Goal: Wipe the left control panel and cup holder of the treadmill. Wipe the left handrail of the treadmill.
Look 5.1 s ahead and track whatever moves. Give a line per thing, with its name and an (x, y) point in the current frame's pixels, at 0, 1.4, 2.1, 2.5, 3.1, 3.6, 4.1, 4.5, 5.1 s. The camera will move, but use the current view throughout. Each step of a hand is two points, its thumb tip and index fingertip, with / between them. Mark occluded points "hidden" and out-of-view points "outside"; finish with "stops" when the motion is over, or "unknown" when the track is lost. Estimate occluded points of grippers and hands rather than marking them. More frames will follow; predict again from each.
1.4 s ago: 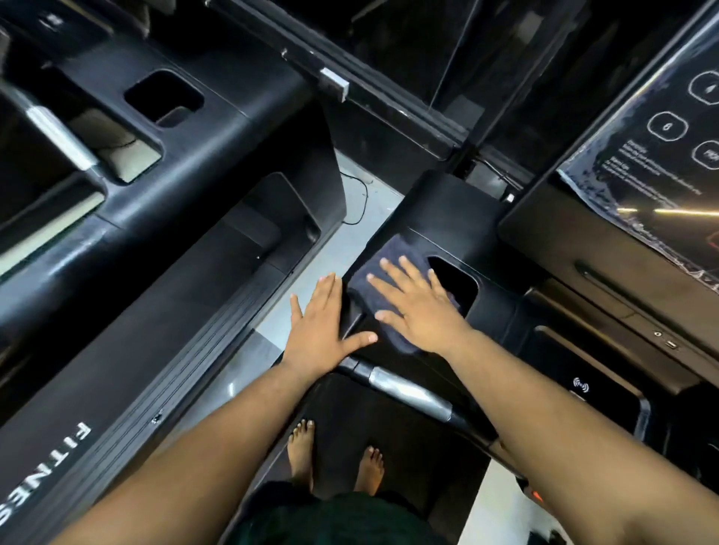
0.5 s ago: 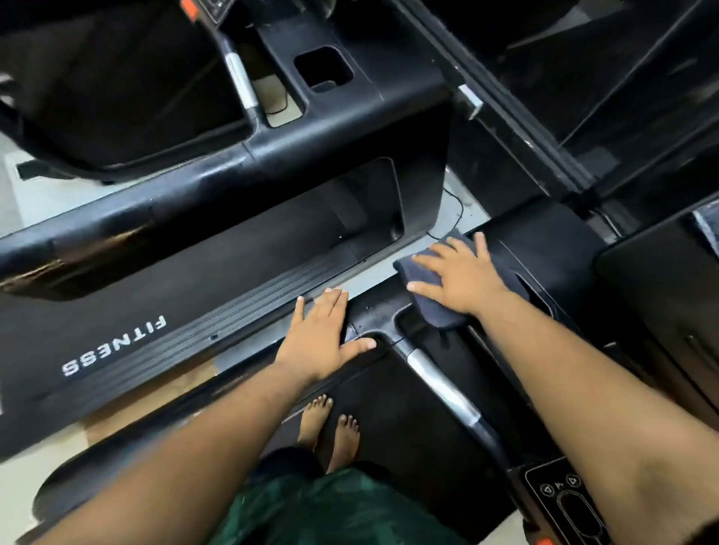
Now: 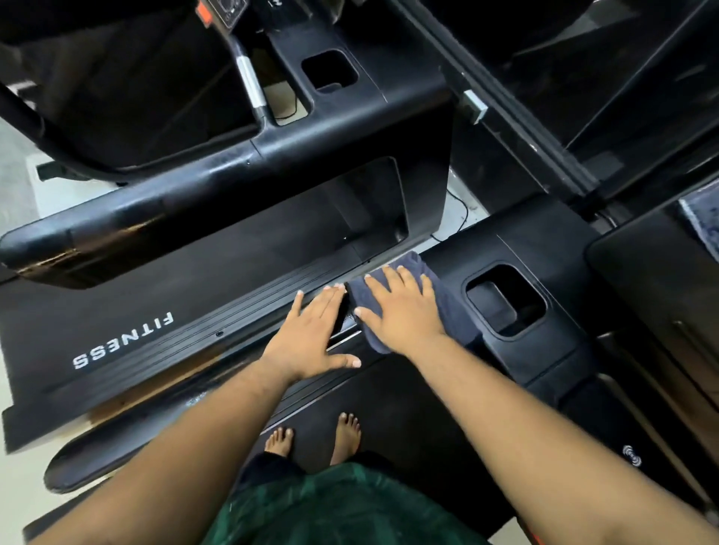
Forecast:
purple and dark gray towel: (404, 299) (456, 383) (427, 368) (408, 346) (327, 350) (295, 367) (333, 348) (325, 341) (331, 353)
left hand: (362, 360)/(339, 284) (360, 380)/(376, 315) (361, 381)/(373, 309) (329, 380)/(324, 312) (248, 421)/(252, 344) (239, 408)/(264, 355) (250, 422)/(269, 357) stops
right hand: (359, 307)/(371, 271) (407, 374)/(438, 364) (389, 373)/(404, 323) (378, 366)/(371, 320) (287, 353)/(306, 316) (272, 371)/(314, 356) (326, 335)/(367, 332) (324, 338)/(362, 336) (325, 348)/(347, 340)

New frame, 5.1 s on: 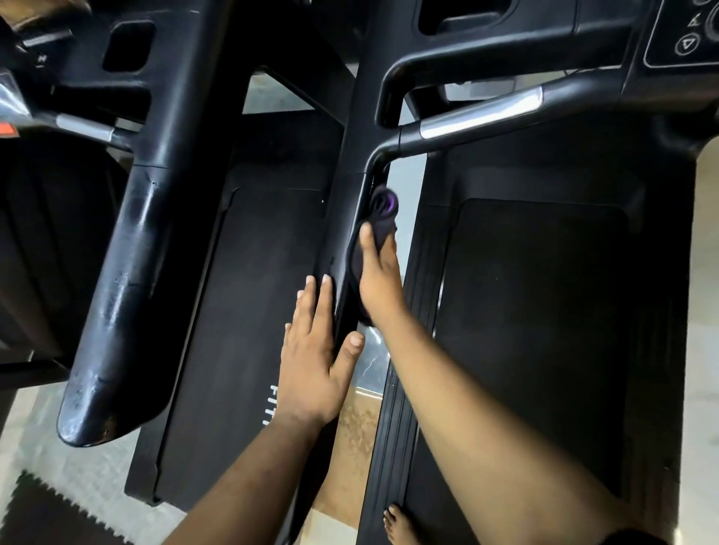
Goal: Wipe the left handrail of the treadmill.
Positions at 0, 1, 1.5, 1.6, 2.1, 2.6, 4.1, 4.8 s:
purple and dark gray towel: (376, 230) (356, 326) (355, 324) (355, 314) (345, 320) (344, 368) (313, 540) outside
left hand: (356, 329)/(324, 277) (333, 334)/(317, 283) (328, 342)/(315, 293) (331, 385)/(313, 329) (307, 456)/(290, 387) (297, 471)/(295, 385) outside/(269, 477) outside
right hand: (364, 225)/(379, 210) (323, 350)/(350, 312) (319, 338)/(347, 299) (341, 288)/(360, 262) (331, 309)/(365, 272) (322, 370)/(347, 332) (279, 533)/(305, 482) outside

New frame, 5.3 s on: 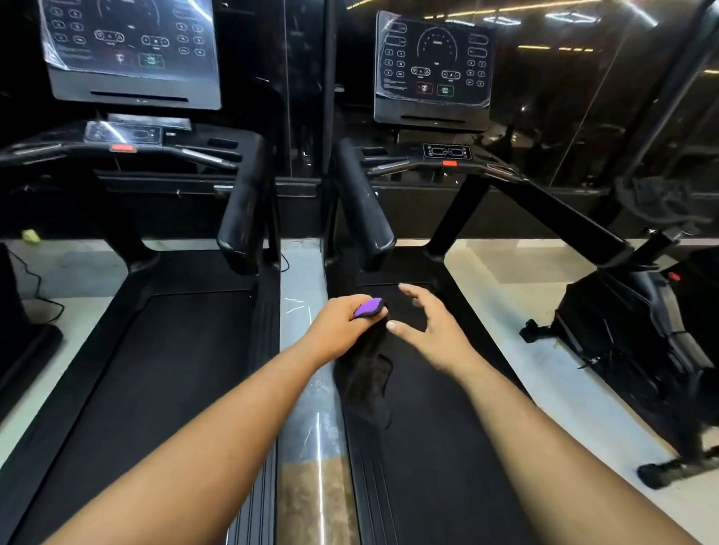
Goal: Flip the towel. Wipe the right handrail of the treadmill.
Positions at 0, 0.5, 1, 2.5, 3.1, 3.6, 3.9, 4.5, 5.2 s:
purple and dark gray towel: (367, 357) (369, 476) (364, 504) (375, 326) (363, 293) (378, 241) (376, 232) (372, 239) (372, 232)
left hand: (384, 308)/(374, 322) (325, 340)/(320, 357) (340, 435)/(353, 427) (356, 257)/(365, 270) (341, 281)/(338, 276) (356, 236)/(354, 238) (347, 234)/(350, 225) (346, 230)/(353, 215) (355, 217)/(363, 205)
right hand: (389, 327)/(397, 295) (418, 464)/(448, 468) (383, 416)/(374, 420) (404, 316)/(402, 315) (389, 280)/(391, 263) (357, 251)/(376, 225) (351, 245)/(362, 214) (356, 258)/(354, 237) (354, 243)/(360, 215)

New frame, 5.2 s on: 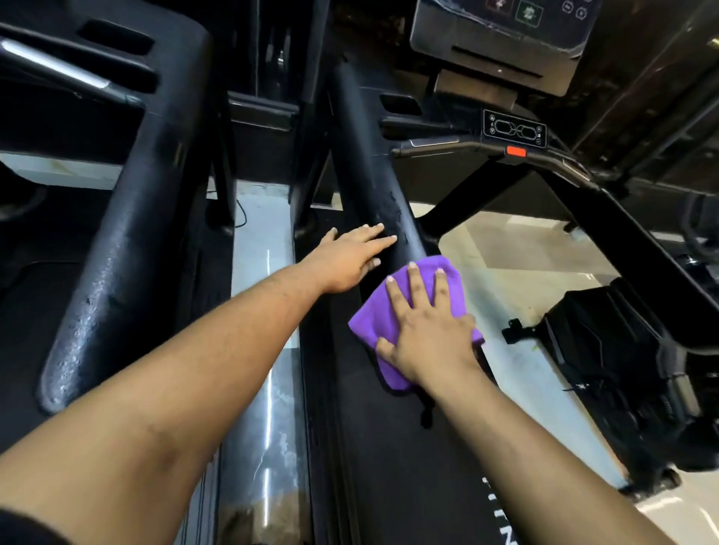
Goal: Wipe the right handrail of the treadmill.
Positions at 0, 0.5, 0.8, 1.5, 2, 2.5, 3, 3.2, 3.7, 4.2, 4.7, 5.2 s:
purple and dark gray towel: (413, 318) (403, 288) (399, 302) (388, 254) (386, 241) (372, 196) (363, 161) (349, 174) (358, 208) (373, 231) (379, 272) (389, 271)
left hand: (376, 259)/(391, 235) (362, 233)/(380, 212) (359, 228)/(376, 208) (361, 215)/(377, 201) (348, 190)/(356, 174) (355, 155)/(365, 142) (341, 137)/(349, 123) (332, 136)/(341, 125) (346, 146)/(353, 134) (355, 172)/(360, 158) (362, 197)/(367, 179) (368, 206)/(373, 187)
right hand: (377, 333)/(393, 273) (361, 309)/(372, 254) (369, 338)/(375, 284) (363, 266)/(380, 213) (354, 262)/(358, 218) (343, 216)/(346, 180) (339, 180)/(345, 144) (328, 197)/(329, 173) (341, 237)/(340, 213) (357, 260)/(357, 224) (359, 308)/(357, 271) (377, 311)/(375, 260)

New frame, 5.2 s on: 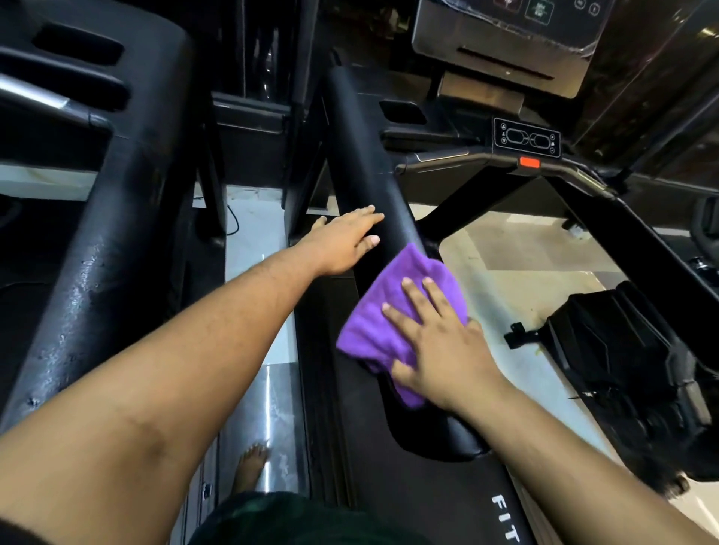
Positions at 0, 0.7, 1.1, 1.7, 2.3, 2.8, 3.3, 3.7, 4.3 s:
purple and dark gray towel: (402, 317) (397, 264) (377, 189) (393, 157) (360, 115) (353, 157) (383, 222) (407, 291) (406, 452)
left hand: (374, 236)/(379, 212) (371, 218)/(371, 196) (357, 158)/(354, 145) (376, 125)/(360, 113) (330, 122)/(316, 116) (323, 150)/(313, 149) (353, 216)/(336, 207) (370, 299)/(374, 314) (345, 453)/(333, 449)
right hand: (389, 365)/(385, 303) (372, 278)/(397, 224) (359, 195)/(377, 156) (362, 160)/(384, 134) (332, 128)/(334, 106) (332, 181)/(332, 166) (355, 249)/(348, 219) (377, 323)/(372, 294) (356, 481)/(364, 411)

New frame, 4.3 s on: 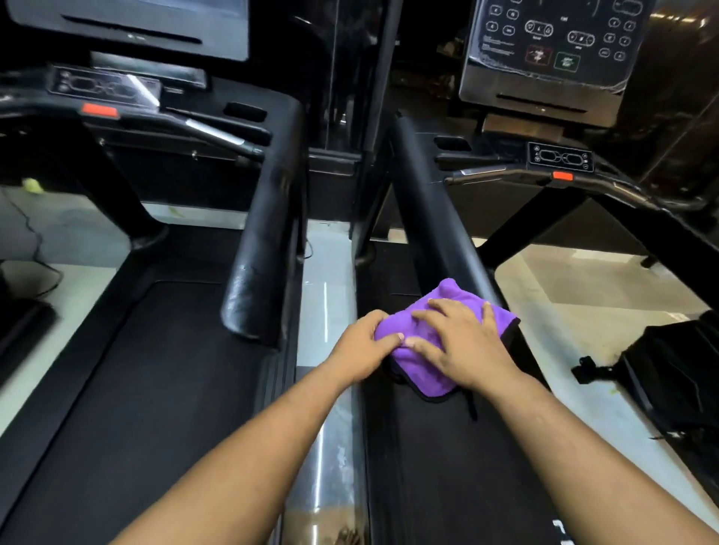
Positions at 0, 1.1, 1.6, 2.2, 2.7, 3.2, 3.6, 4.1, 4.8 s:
purple and dark gray towel: (442, 335) (263, 308) (267, 302) (275, 280) (280, 283) (280, 299) (280, 285) (272, 266) (267, 238)
left hand: (401, 336)/(393, 335) (209, 263)/(207, 249) (206, 255)/(206, 236) (235, 250)/(204, 218) (246, 251)/(217, 222) (247, 252)/(219, 226) (249, 252)/(218, 228) (244, 248)/(201, 225) (264, 252)/(221, 227)
right hand: (407, 338)/(414, 311) (217, 287)/(240, 256) (222, 318)/(266, 265) (243, 304)/(246, 257) (253, 307)/(256, 260) (267, 303)/(289, 270) (253, 293)/(269, 252) (246, 282)/(246, 245) (256, 235)/(263, 208)

